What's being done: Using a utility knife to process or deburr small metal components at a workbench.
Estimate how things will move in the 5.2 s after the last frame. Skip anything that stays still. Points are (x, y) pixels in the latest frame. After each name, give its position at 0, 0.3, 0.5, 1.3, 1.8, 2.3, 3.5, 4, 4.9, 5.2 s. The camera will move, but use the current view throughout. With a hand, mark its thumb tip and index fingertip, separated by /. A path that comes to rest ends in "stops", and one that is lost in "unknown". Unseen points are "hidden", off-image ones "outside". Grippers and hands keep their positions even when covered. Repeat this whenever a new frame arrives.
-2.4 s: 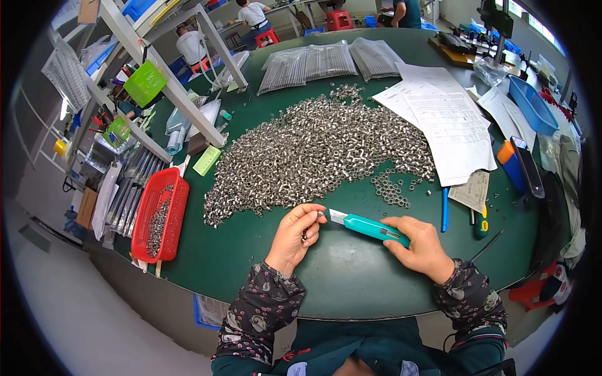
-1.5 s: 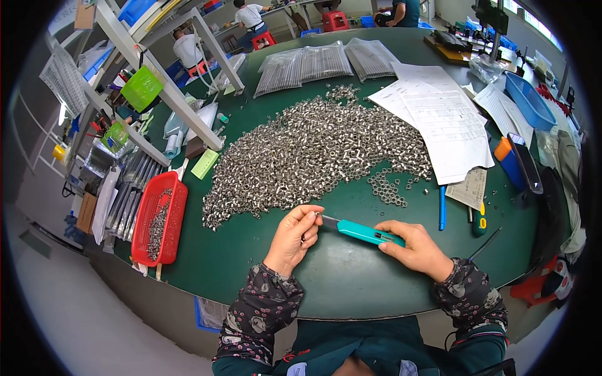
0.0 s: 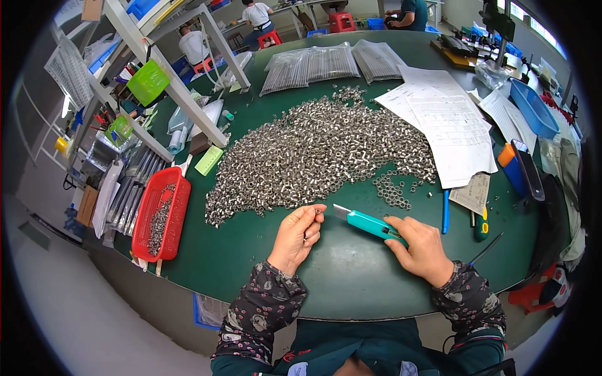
teal utility knife: (374, 226) (374, 226) (373, 227) (372, 230) (370, 233) (375, 222) (367, 237) (375, 218) (372, 233) (367, 221)
left hand: (311, 209)/(322, 207) (309, 208)/(320, 207) (310, 208)/(320, 205) (318, 212)/(320, 207) (320, 215)/(323, 209) (316, 211)/(320, 206) (316, 211)/(324, 218) (312, 207)/(321, 220) (317, 211)/(323, 207) (315, 208)/(323, 206)

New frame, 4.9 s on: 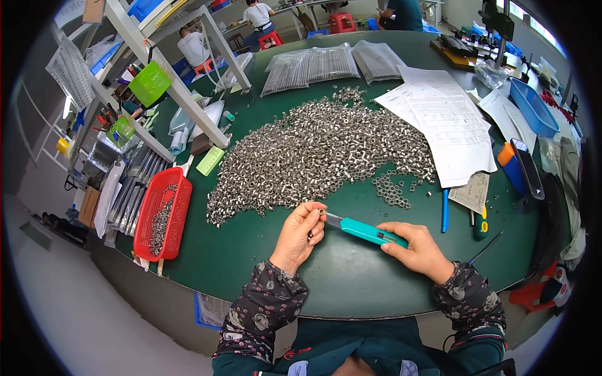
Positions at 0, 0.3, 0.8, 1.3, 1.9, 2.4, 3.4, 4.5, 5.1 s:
teal utility knife: (370, 232) (365, 220) (392, 204) (391, 206) (387, 195) (412, 176) (385, 202) (371, 227) (371, 226)
handful of small metal rings: (315, 225) (312, 224) (209, 196) (141, 207) hidden hidden hidden hidden hidden
handful of small metal rings: hidden hidden hidden hidden hidden (400, 200) (335, 191) (328, 209) (327, 210)
left hand: (315, 210)/(322, 207) (314, 208)/(321, 206) (197, 184)/(198, 181) (132, 194)/(141, 193) (302, 229)/(303, 218) (396, 209)/(399, 201) (329, 195)/(331, 187) (325, 201)/(330, 202) (323, 200)/(329, 207)
right hand: (383, 248)/(381, 229) (387, 237)/(384, 218) (407, 226)/(405, 207) (404, 224)/(402, 205) (398, 217)/(398, 197) (417, 201)/(419, 183) (390, 225)/(394, 199) (382, 243)/(380, 225) (385, 241)/(383, 220)

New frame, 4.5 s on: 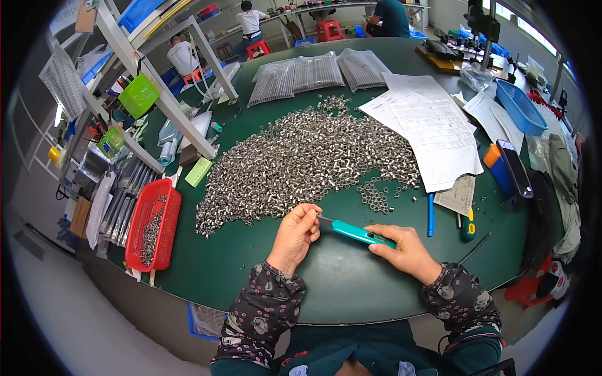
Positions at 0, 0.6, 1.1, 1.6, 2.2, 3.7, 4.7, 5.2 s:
handful of small metal rings: (316, 217) (315, 218) (316, 219) (315, 223) (313, 232) (317, 215) (315, 209) (320, 211)
left hand: (313, 210)/(318, 210) (311, 208)/(317, 215) (313, 208)/(316, 218) (313, 209)/(312, 222) (316, 214)/(310, 228) (314, 214)/(318, 211) (310, 207)/(315, 204) (318, 213)/(321, 207)

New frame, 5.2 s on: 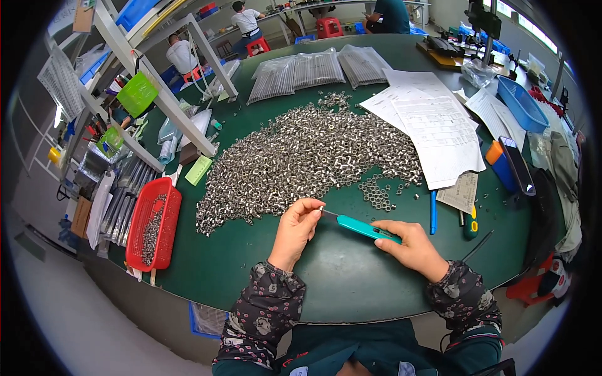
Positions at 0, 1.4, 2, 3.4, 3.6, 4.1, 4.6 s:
teal utility knife: (364, 229) (370, 218) (365, 225) (363, 228) (373, 214) (366, 224) (374, 222)
handful of small metal rings: (321, 209) (316, 207) (321, 209) (321, 212) (322, 212) (316, 208) (301, 208)
left hand: (319, 211)/(322, 205) (312, 207)/(317, 200) (316, 209)/(317, 204) (319, 212)/(323, 207) (316, 208)/(320, 204) (313, 207)/(314, 206) (300, 205)/(300, 204)
right hand: (378, 243)/(376, 224) (384, 236)/(385, 212) (380, 241)/(379, 219) (381, 243)/(380, 222) (386, 232)/(388, 211) (381, 240)/(380, 218) (393, 232)/(387, 213)

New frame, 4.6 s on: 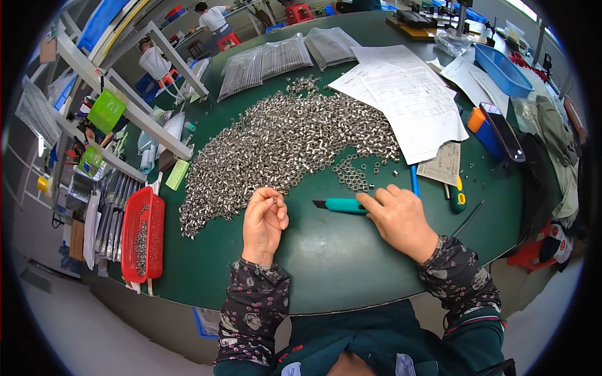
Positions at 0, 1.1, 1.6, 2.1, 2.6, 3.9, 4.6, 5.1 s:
teal utility knife: (352, 206) (362, 176) (341, 213) (345, 205) (341, 214) (338, 216) stops
handful of small metal rings: (275, 200) (321, 192) (293, 202) (289, 200) (291, 201) (294, 209) stops
left hand: (273, 198)/(274, 197) (322, 190)/(322, 188) (287, 201)/(292, 196) (284, 200)/(291, 194) (287, 202)/(289, 197) (288, 202)/(296, 203) (288, 201)/(295, 207) (287, 201)/(293, 211)
right hand: (374, 214)/(364, 196) (374, 196)/(377, 172) (357, 227)/(352, 207) (361, 221)/(357, 199) (358, 227)/(352, 206) stops

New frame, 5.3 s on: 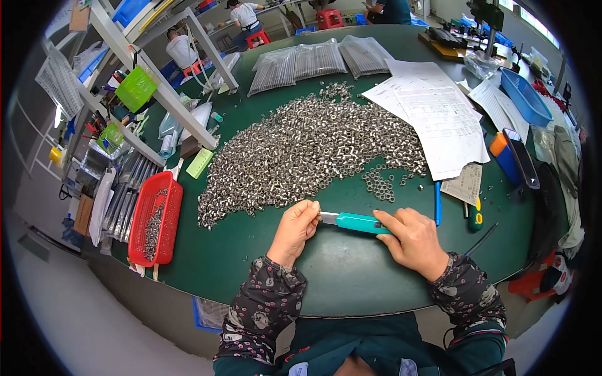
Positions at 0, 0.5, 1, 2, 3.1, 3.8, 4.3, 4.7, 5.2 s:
teal utility knife: (363, 224) (362, 227) (363, 223) (362, 225) (368, 211) (361, 224) (365, 217) (364, 221) (364, 223)
handful of small metal rings: (318, 214) (317, 213) (319, 209) (318, 219) (305, 202) (313, 210) (311, 202) (315, 204) (318, 209)
left hand: (314, 202)/(317, 214) (311, 200)/(318, 209) (313, 204)/(319, 204) (316, 204)/(316, 217) (299, 200)/(302, 198) (305, 198)/(315, 214) (304, 198)/(314, 202) (306, 200)/(317, 199) (315, 205)/(322, 204)
right hand: (384, 237)/(380, 213) (380, 240)/(378, 217) (381, 238)/(379, 216) (385, 237)/(380, 214) (399, 224)/(388, 205) (380, 237)/(378, 217) (383, 233)/(383, 212) (382, 236)/(380, 215) (380, 238)/(378, 219)

